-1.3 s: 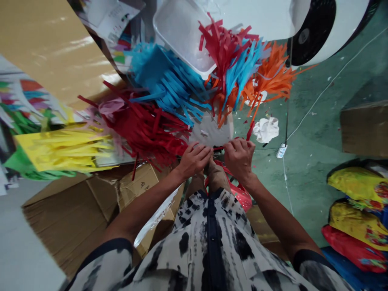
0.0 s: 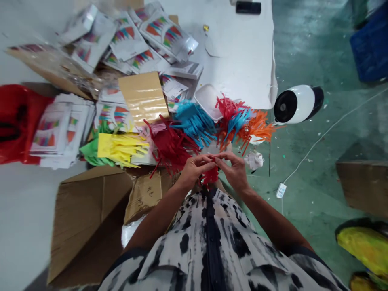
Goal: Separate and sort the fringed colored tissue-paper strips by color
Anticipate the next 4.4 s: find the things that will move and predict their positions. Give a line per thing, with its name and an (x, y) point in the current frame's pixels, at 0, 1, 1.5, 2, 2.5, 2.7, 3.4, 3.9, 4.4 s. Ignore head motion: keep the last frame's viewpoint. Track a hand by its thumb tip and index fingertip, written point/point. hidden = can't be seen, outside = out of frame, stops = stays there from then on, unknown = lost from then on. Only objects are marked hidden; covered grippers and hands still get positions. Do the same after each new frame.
red fringed tissue-paper strip: (210, 171) (210, 177) (196, 171) (187, 155) (199, 158) (200, 163) (205, 168) (202, 169) (208, 177)
left hand: (217, 165)/(213, 166) (213, 167)/(211, 167) (194, 158)/(195, 160) (187, 144)/(189, 145) (201, 149)/(203, 149) (203, 153)/(206, 153) (213, 167)/(213, 159) (212, 167)/(210, 165) (210, 171)/(210, 180)
right hand: (216, 157)/(215, 160) (213, 156)/(214, 161) (215, 110)/(216, 109) (198, 132)/(198, 135) (207, 147)/(205, 150) (210, 151)/(209, 155) (218, 165)/(218, 169) (216, 168)/(216, 168) (222, 162)/(224, 168)

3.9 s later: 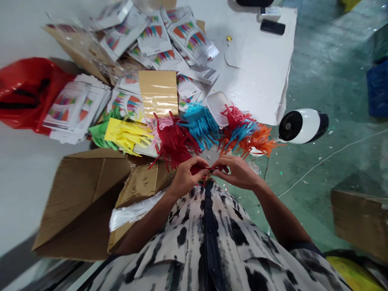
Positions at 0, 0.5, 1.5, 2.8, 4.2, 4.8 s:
red fringed tissue-paper strip: (200, 170) (203, 179) (231, 117) stops
pink fringed tissue-paper strip: (162, 124) (162, 124) (162, 124) (143, 136) (203, 159) (202, 168)
left hand: (210, 171)/(209, 168) (208, 173)/(205, 182) (156, 133)/(154, 125) (107, 116)/(107, 111) (203, 166)/(206, 164) (199, 171)/(200, 170)
right hand: (214, 172)/(214, 172) (220, 167)/(221, 173) (212, 137)/(212, 129) (155, 126)/(155, 128) (206, 160)/(208, 163) (203, 169)/(205, 170)

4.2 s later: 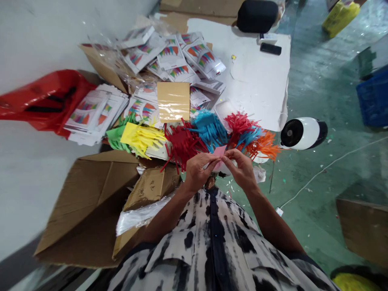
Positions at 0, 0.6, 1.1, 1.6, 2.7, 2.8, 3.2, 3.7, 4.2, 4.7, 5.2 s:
pink fringed tissue-paper strip: (219, 157) (216, 169) (213, 170) (223, 169) (223, 164) (221, 167) (219, 173) (220, 175) (228, 174) (237, 179) (243, 162)
left hand: (221, 162)/(223, 160) (217, 167)/(216, 167) (216, 165)/(212, 150) (222, 166)/(217, 168) (222, 161)/(214, 167) (223, 162)/(214, 168) (221, 170)/(217, 167) (214, 165)/(214, 164) (221, 172)/(222, 157) (220, 174)/(230, 166) (214, 147)/(224, 144)
right hand: (222, 157)/(223, 160) (220, 166)/(220, 167) (226, 168)/(227, 170) (226, 167)/(224, 166) (217, 174)/(219, 168) (216, 173)/(219, 169) (222, 169)/(222, 170) (218, 172)/(223, 164) (226, 175)/(225, 171) (241, 180)/(243, 180) (265, 174)/(264, 167)

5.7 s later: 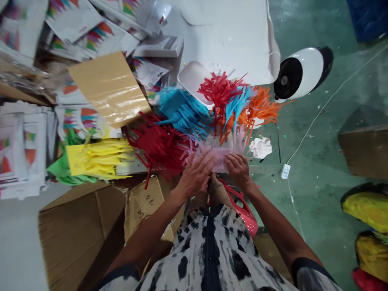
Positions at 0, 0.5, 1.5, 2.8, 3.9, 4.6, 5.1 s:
pink fringed tissue-paper strip: (218, 158) (219, 159) (218, 152) (217, 153) (223, 150) (219, 155) (217, 161)
left hand: (207, 174)/(217, 158) (210, 169)/(216, 160) (209, 159)/(208, 161) (218, 168)/(224, 158) (220, 163)/(224, 153) (217, 163)/(221, 157) (212, 170)/(216, 166)
right hand: (227, 162)/(222, 161) (227, 167)/(221, 159) (228, 156)/(227, 157) (226, 148)/(229, 150) (231, 161)/(227, 156) (222, 163)/(220, 157) (224, 169)/(219, 163)

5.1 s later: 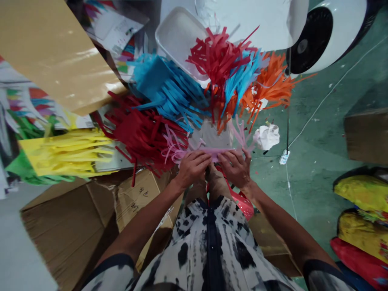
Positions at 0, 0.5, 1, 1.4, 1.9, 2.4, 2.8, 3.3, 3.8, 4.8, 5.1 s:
pink fringed tissue-paper strip: (214, 154) (215, 152) (213, 151) (211, 151) (212, 149) (211, 149) (215, 148) (205, 150) (214, 147) stops
left hand: (209, 164)/(213, 160) (209, 160)/(212, 156) (206, 159)/(207, 157) (202, 150)/(199, 151) (203, 150)/(199, 152) (203, 148)/(197, 151) (208, 154)/(213, 153) (182, 159)/(187, 156) (209, 154)/(213, 151) (201, 148)/(198, 147) (205, 156)/(211, 151)
right hand: (223, 162)/(216, 156) (221, 160)/(216, 157) (225, 155)/(222, 154) (221, 148)/(226, 152) (223, 148)/(226, 150) (224, 145)/(228, 150) (222, 147)/(218, 142) (226, 157)/(218, 151) (222, 152)/(217, 149) (220, 146)/(220, 146) (221, 155)/(212, 150)

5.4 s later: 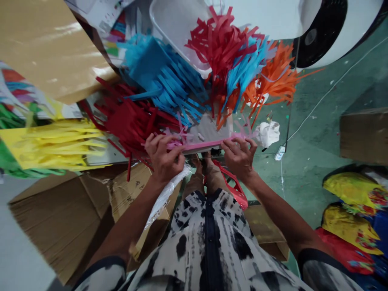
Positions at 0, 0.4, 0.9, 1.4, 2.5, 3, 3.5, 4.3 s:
pink fringed tissue-paper strip: (204, 145) (213, 143) (211, 143) (210, 143) (206, 151) (206, 166) (169, 250) (100, 282)
left hand: (182, 152)/(188, 147) (210, 148)/(211, 145) (210, 145)/(209, 144) (203, 142)/(199, 143) (203, 161)/(207, 158) (202, 179)/(207, 175) outside/(170, 261) unknown
right hand: (227, 149)/(219, 144) (222, 147)/(217, 144) (217, 144)/(213, 144) (219, 141)/(220, 142) (214, 159)/(207, 152) (211, 168)/(204, 166) (194, 215)/(170, 226) (115, 266)/(136, 236)

